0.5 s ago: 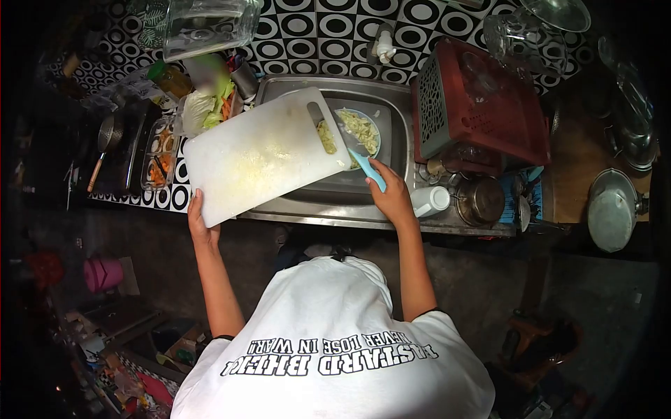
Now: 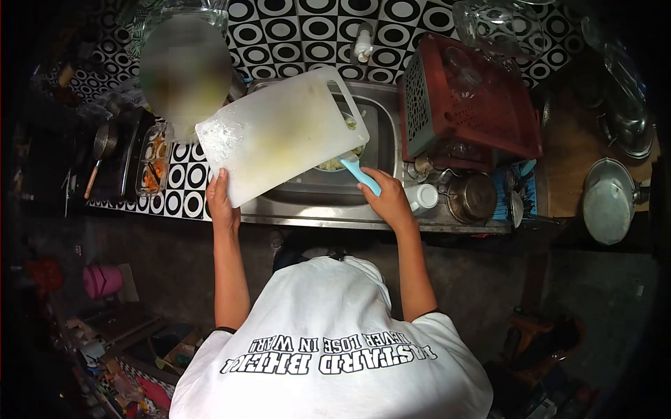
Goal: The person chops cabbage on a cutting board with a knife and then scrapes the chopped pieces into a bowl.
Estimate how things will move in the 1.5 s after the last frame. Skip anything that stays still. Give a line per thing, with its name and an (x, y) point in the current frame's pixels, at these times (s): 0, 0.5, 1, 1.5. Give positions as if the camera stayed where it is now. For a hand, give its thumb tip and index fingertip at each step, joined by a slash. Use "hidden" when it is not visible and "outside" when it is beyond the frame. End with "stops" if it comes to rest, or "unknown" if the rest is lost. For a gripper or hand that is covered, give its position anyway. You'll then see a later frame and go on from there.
white plastic cutting board: (282, 136) (281, 122) (277, 108) (277, 103)
knife with light blue handle: (350, 167) (360, 173) (353, 180) (346, 183)
left hand: (222, 170)/(229, 162) (224, 150)/(232, 145) (215, 131)/(226, 128) (227, 115)/(238, 117)
right hand: (362, 184)/(365, 169) (374, 196)/(378, 180) (365, 207)/(371, 195) (358, 214)/(367, 200)

